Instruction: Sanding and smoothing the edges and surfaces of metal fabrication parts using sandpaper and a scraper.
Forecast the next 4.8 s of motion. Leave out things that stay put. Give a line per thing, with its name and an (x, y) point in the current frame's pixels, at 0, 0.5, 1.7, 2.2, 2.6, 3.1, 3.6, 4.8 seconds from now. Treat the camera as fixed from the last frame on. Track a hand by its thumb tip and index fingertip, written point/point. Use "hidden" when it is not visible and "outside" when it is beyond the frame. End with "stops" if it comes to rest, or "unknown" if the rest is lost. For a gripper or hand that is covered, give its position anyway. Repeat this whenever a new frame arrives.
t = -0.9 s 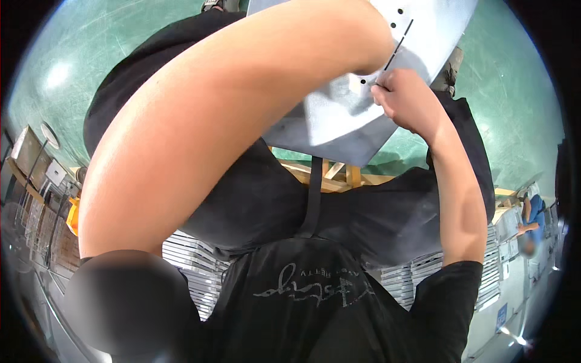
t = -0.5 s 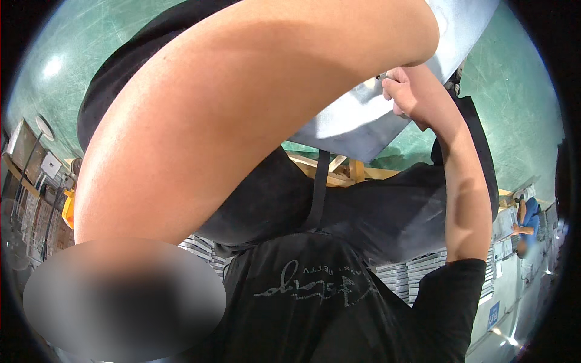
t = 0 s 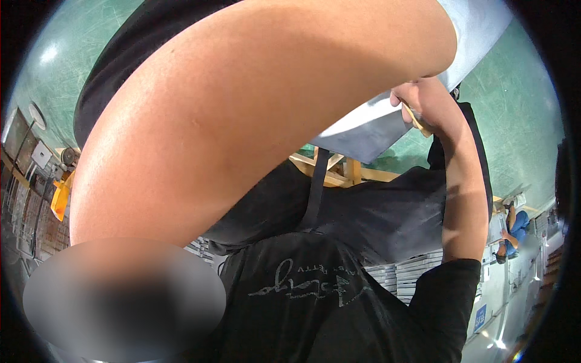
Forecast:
yellow-handled scraper: (412, 116) (409, 116) (434, 52) (438, 56) (432, 47) (442, 34) stops
folded sandpaper: hidden hidden hidden (421, 50) (416, 41) hidden hidden (351, 41)
left hand: (368, 68)/(367, 54) (369, 73)/(366, 60) (395, 44)/(383, 32) (408, 44)/(392, 33) (405, 25)/(394, 18) (378, 9)/(365, 5) (396, 26)/(386, 21) (384, 95)/(380, 93)
right hand: (398, 88)/(396, 100) (393, 90)/(387, 102) (436, 56)/(429, 59) (440, 61)/(433, 67) (435, 53)/(427, 59) (447, 39)/(442, 43) (455, 42)/(448, 40) (453, 37)/(454, 46)

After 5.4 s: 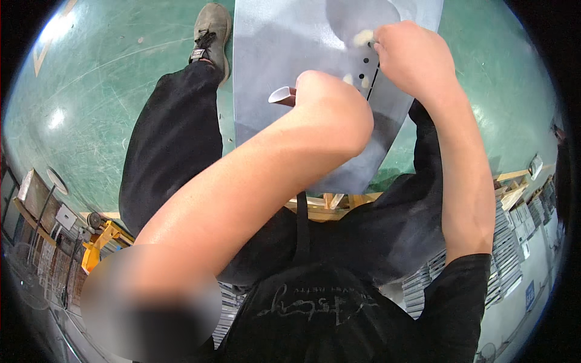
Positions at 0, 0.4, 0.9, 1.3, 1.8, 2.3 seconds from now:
gray metal housing: (331, 65) (331, 65) (331, 65) (318, 54) (326, 48) outside
yellow-handled scraper: (375, 44) (377, 48) (430, 77) hidden hidden hidden
left hand: (334, 126)/(331, 127) (337, 129)/(333, 127) outside outside/(251, 1) outside outside
right hand: (387, 47)/(391, 49) (391, 51)/(396, 52) (425, 37)/(420, 46) (401, 37)/(383, 31) (409, 42)/(388, 37) (485, 54)/(453, 30)

